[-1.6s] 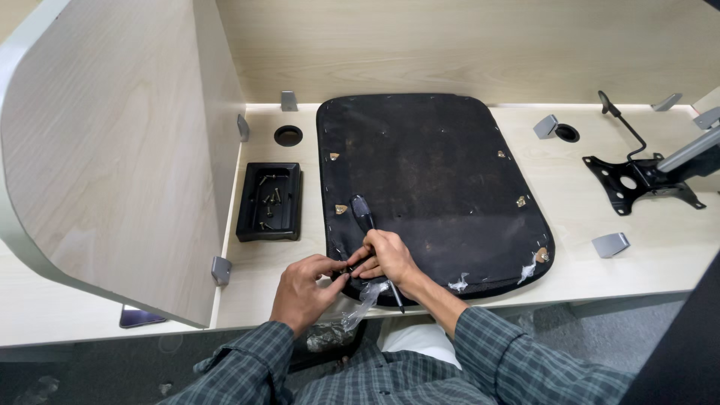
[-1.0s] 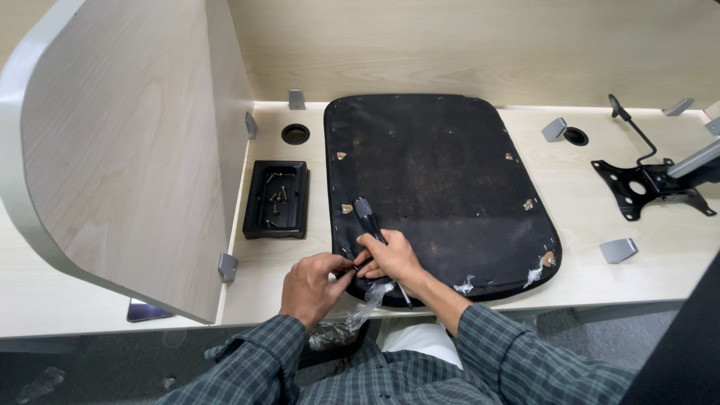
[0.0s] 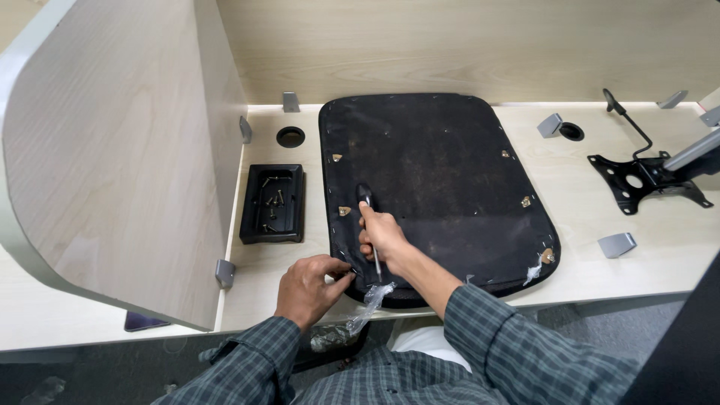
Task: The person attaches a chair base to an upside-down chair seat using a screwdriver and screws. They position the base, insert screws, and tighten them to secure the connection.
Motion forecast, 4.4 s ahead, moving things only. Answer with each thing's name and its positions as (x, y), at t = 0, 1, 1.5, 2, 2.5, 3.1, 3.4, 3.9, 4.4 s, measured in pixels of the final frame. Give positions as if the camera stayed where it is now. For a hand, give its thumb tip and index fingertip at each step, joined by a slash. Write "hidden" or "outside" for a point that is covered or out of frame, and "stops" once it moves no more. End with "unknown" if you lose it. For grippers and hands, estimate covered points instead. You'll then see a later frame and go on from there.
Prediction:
black-handled screwdriver: (370, 228) (358, 222) (354, 233) (343, 241) (349, 233) (339, 233) (344, 237) (341, 260) (367, 218)
right hand: (361, 203)/(360, 225) (344, 229)/(350, 227) (340, 246)/(348, 242) (332, 253)/(336, 242) (343, 243)/(337, 232) (333, 246)/(333, 234) (326, 252)/(335, 239) (324, 264)/(343, 254) (350, 224)/(345, 228)

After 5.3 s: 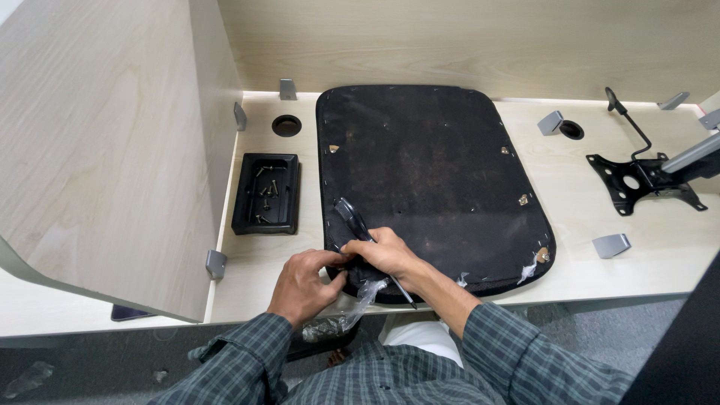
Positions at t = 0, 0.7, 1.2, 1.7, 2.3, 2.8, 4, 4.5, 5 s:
black-handled screwdriver: (370, 245) (369, 244) (369, 247) (369, 250) (369, 248) (377, 195) (342, 229) (339, 238) (340, 235)
left hand: (343, 275)/(346, 260) (343, 273)/(342, 257) (345, 273)/(343, 252) (344, 274)/(343, 257) (345, 275)/(340, 243) (348, 272)/(344, 251) (341, 268)/(337, 263) stops
right hand: (347, 248)/(352, 258) (351, 260)/(358, 260) (354, 258)/(360, 265) (353, 265)/(362, 265) (351, 261)/(364, 262) (365, 197)/(364, 201) (328, 242)/(334, 228) (320, 242)/(339, 238) (319, 244)/(336, 236)

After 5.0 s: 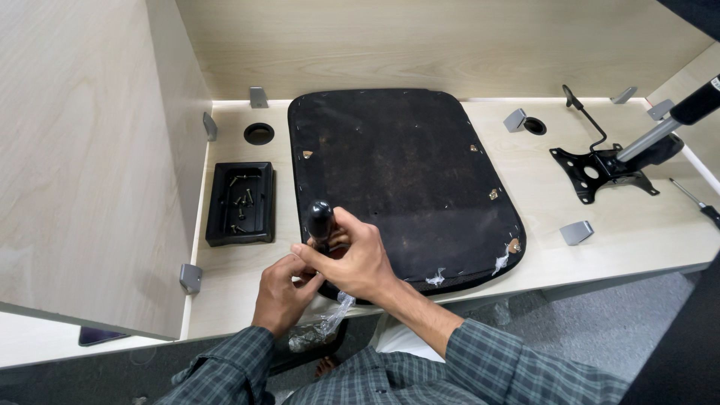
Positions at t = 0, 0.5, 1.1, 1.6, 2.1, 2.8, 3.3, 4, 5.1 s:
black-handled screwdriver: (321, 240) (346, 218) (355, 252) stops
left hand: (323, 277)/(320, 268) (325, 277)/(320, 271) (327, 280)/(326, 267) (327, 286)/(320, 277) (330, 284)/(331, 268) (332, 283)/(327, 270) (329, 283)/(330, 267) (322, 271)/(306, 287) (327, 279)/(324, 263)
right hand: (300, 250)/(316, 241) (322, 219)/(328, 218) (329, 257)/(336, 266) (333, 261)/(350, 264) (335, 262)/(344, 269) (344, 237)/(342, 252) (338, 248)/(341, 260) stops

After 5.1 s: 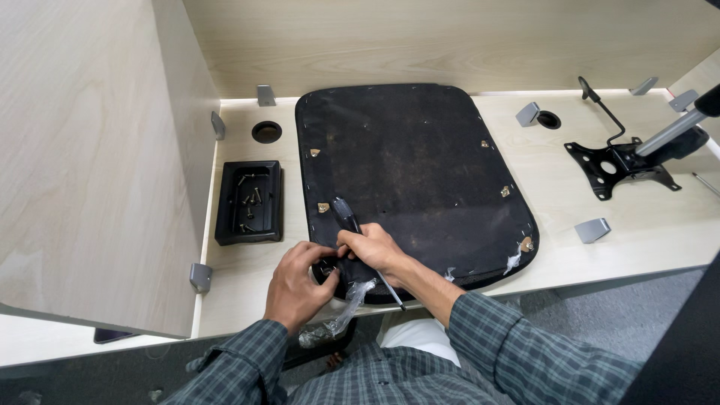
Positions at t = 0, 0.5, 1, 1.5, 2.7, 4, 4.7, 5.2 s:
black-handled screwdriver: (362, 244) (362, 246) (362, 242) (366, 211) (335, 249) (317, 236) (310, 242) (345, 237)
left hand: (332, 274)/(328, 259) (333, 274)/(339, 260) (332, 271)/(331, 262) (335, 278)/(331, 264) (331, 283)/(323, 278) (324, 282)/(320, 274) (320, 281)/(314, 275) (321, 280)/(321, 271)
right hand: (340, 239)/(342, 252) (341, 238)/(342, 251) (338, 240)/(341, 251) (350, 202)/(350, 203) (321, 256)/(324, 248) (312, 252)/(312, 244) (304, 255)/(300, 244) (323, 240)/(330, 244)

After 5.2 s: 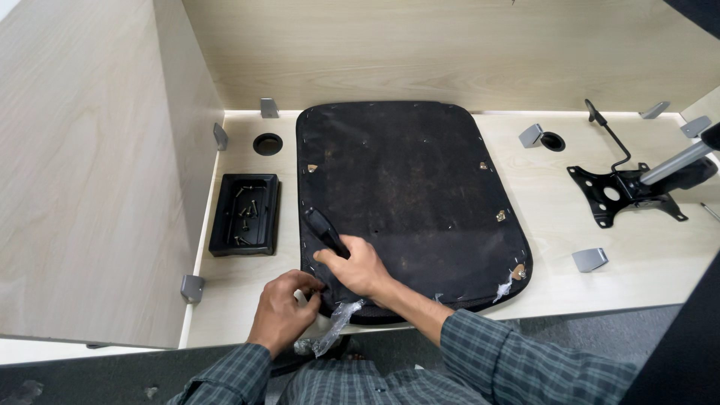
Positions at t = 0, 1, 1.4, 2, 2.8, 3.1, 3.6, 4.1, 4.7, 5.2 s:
black-handled screwdriver: (343, 253) (343, 272) (343, 271) (341, 272) (318, 252) (321, 257) (307, 270) (286, 272) (309, 273) (304, 268)
left hand: (318, 295)/(318, 286) (317, 305)/(311, 298) (316, 306)/(321, 297) (315, 306)/(318, 297) (318, 307)/(311, 303) (314, 306)/(313, 297) stops
right hand: (321, 256)/(328, 260) (329, 287)/(337, 290) (327, 286)/(335, 291) (322, 275)/(326, 287) (299, 254)/(310, 271) (302, 261)/(309, 278) (291, 287)/(309, 280) (297, 280)/(286, 263) (294, 290)/(301, 266) (300, 284)/(297, 271)

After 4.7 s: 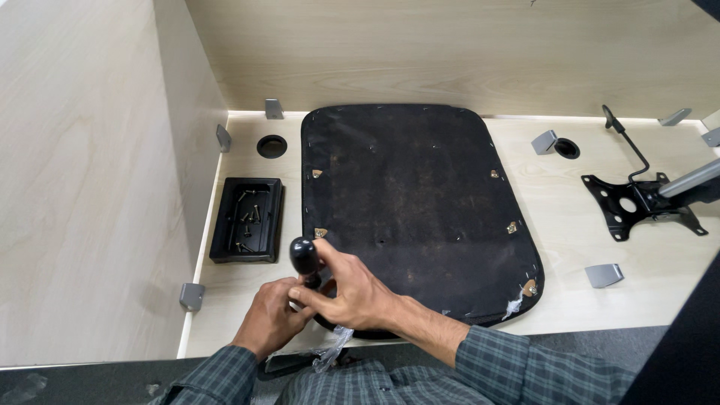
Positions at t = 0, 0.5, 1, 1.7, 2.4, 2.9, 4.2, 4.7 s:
black-handled screwdriver: (311, 276) (306, 270) (316, 275) (316, 274) (301, 269) (399, 219) (352, 235) (351, 235)
left hand: (315, 307)/(312, 299) (318, 304)/(314, 298) (318, 308)/(313, 299) (316, 302)/(311, 293) (318, 302)/(311, 296) (338, 284)/(335, 282) (218, 220)/(215, 210) (222, 235)/(213, 231)
right hand: (295, 293)/(303, 269) (301, 287)/(299, 274) (291, 291)/(311, 274) (293, 288)/(312, 272) (279, 283)/(304, 277) (377, 209)/(384, 229) (332, 233)/(335, 241) (331, 234)/(334, 241)

